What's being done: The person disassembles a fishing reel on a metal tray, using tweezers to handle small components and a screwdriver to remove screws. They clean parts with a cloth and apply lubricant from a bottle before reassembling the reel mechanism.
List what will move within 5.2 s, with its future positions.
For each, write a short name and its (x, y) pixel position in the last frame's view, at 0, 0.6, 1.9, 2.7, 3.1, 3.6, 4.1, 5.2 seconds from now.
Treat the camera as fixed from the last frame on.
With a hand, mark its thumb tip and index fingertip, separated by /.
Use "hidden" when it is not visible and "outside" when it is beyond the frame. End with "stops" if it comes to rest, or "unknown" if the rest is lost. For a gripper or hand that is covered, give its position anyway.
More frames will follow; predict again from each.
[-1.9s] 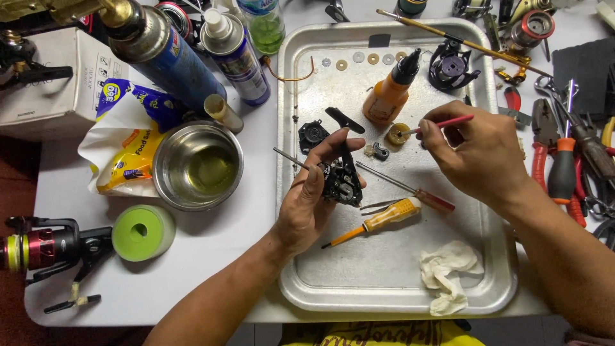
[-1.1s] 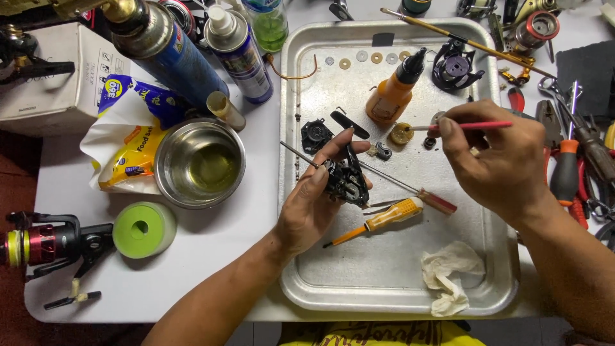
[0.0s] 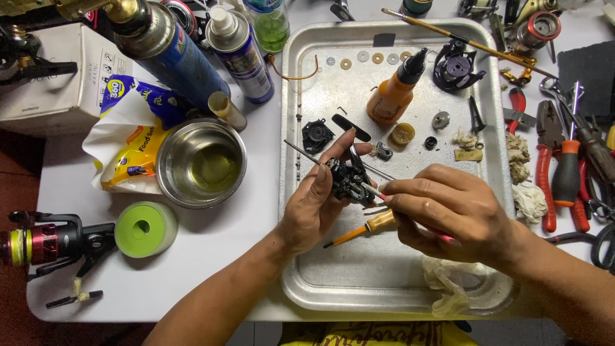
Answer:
black fishing reel body: (350, 180) (350, 181) (354, 188) (353, 193) (341, 185) (318, 184) (283, 173) (292, 170)
small pink-handled brush: (408, 211) (416, 228) (409, 229) (416, 222) (493, 169) (465, 169) (436, 162) (440, 164)
left hand: (326, 168)/(352, 132) (327, 171)/(352, 132) (332, 189)/(362, 135) (332, 194)/(362, 139) (322, 178)/(339, 163) (297, 163)/(308, 165) (238, 136)/(275, 152) (253, 134)/(292, 135)
right hand: (393, 212)/(389, 199) (397, 223)/(395, 209) (392, 220)/(392, 214) (397, 221)/(396, 212) (516, 222)/(484, 168) (456, 181)/(465, 156) (429, 167)/(439, 153) (439, 183)/(446, 167)

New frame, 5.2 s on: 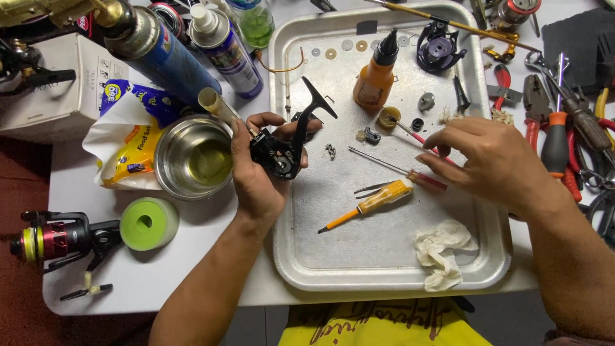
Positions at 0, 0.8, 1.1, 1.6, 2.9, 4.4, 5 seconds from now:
black fishing reel body: (277, 155) (280, 158) (284, 159) (305, 161) (268, 140) (303, 151) (309, 153)
small pink-handled brush: (423, 142) (409, 135) stops
metal tweezers: (373, 189) (375, 190) (376, 193) (383, 171) (340, 142) (362, 166) (355, 159)
small silver reel part: (330, 151) (330, 151) (330, 151) hidden (321, 152) (341, 171) (332, 166)
left hand: (236, 121)/(275, 122) (241, 124)/(281, 125) (247, 122)/(287, 128) (325, 159)/(323, 140) (286, 132)/(280, 118) (306, 177)/(293, 99) (328, 178)/(280, 96)
right hand: (424, 162)/(431, 146) (387, 198)/(382, 179) (382, 201)/(382, 186) (397, 181)/(385, 163) (344, 140)/(347, 137) (364, 160)/(366, 176) (352, 157)/(360, 175)

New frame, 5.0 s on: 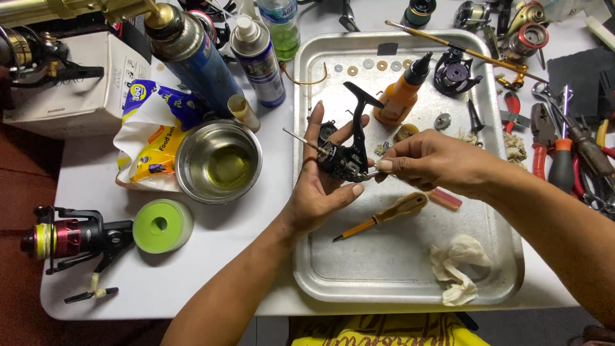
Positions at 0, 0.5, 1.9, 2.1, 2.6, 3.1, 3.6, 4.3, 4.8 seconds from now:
black fishing reel body: (345, 161) (344, 160) (355, 164) (354, 164) (354, 162) (355, 161) (358, 163) (335, 171) (348, 181)
metal tweezers: (381, 171) (380, 167) (396, 175) (394, 174) (395, 174) (392, 172) (393, 172) (378, 193) (375, 201)
small silver reel part: (360, 176) (357, 169) (375, 164) (373, 163) (372, 162) (372, 161) (376, 161) hidden hidden
left hand: (362, 186)/(319, 106) (359, 181)/(319, 106) (355, 190)/(336, 109) (354, 190)/(334, 109) (354, 191)/(334, 109) (356, 192)/(336, 109) (364, 195)/(342, 113) (312, 147)/(334, 131) (332, 160)/(346, 134)
right hand: (380, 168)/(386, 187) (380, 157)/(383, 171) (389, 185)/(388, 167) (389, 184)/(388, 168) (386, 187)/(384, 163) (385, 184)/(387, 165) (386, 182)/(386, 165) (382, 198)/(384, 190) (386, 203)/(389, 189)

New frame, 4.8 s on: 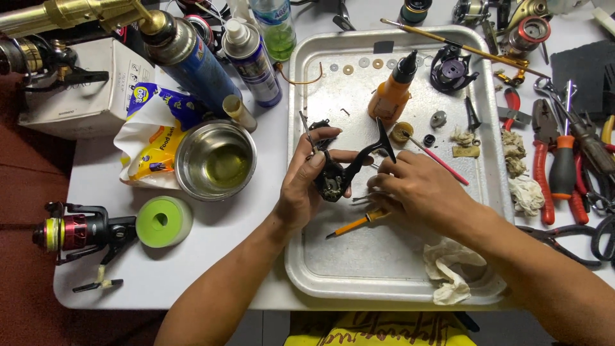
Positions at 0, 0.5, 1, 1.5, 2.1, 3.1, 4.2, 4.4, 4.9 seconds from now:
black fishing reel body: (333, 179) (330, 175) (330, 176) (364, 233) (361, 221) (339, 174) (343, 178) (343, 179) (349, 185)
metal tweezers: (366, 199) (369, 196) (369, 196) (369, 196) (369, 196) (374, 192) (379, 183) (376, 186) (373, 192)
left hand: (317, 158)/(333, 133) (305, 146)/(328, 132) (307, 141)/(333, 141) (361, 186)/(386, 216) (356, 177)/(380, 200) (305, 149)/(334, 149) (316, 148)/(347, 155) (316, 148)/(345, 154) (327, 155)/(351, 160)
right hand: (377, 202)/(380, 188) (389, 176)/(404, 182) (377, 198)/(380, 189) (397, 177)/(387, 171) (404, 151)/(397, 151) (382, 198)/(388, 190) (385, 194)/(372, 176) (385, 188)/(369, 175) (376, 197)/(367, 186)

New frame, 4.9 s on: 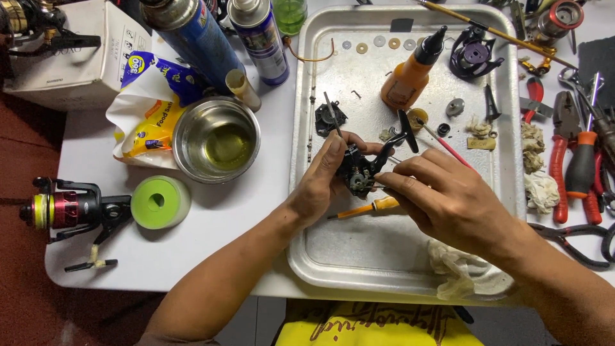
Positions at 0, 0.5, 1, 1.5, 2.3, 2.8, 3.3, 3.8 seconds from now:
black fishing reel body: (357, 174) (360, 176) (321, 142) (319, 139) (324, 141) (330, 160) (341, 181) (339, 180)
metal tweezers: (386, 184) (386, 183) (412, 150) (395, 152) (375, 148) (378, 183) (378, 188) (378, 188)
small silver reel part: hidden hidden (385, 146) (372, 149) (356, 147) stops
left hand: (339, 142)/(364, 148) (342, 141)/(369, 154) (281, 124)/(311, 121) (280, 122)/(311, 121) (284, 124)/(313, 122) (296, 124)/(333, 136) (324, 140)/(355, 159) (281, 135)/(302, 112)
right hand: (389, 189)/(380, 176) (390, 189)/(381, 176) (418, 161)/(418, 145) (402, 151)/(398, 143) (385, 149)/(379, 142) (382, 192)/(379, 176) (388, 175)/(382, 153) (385, 169)/(372, 160)

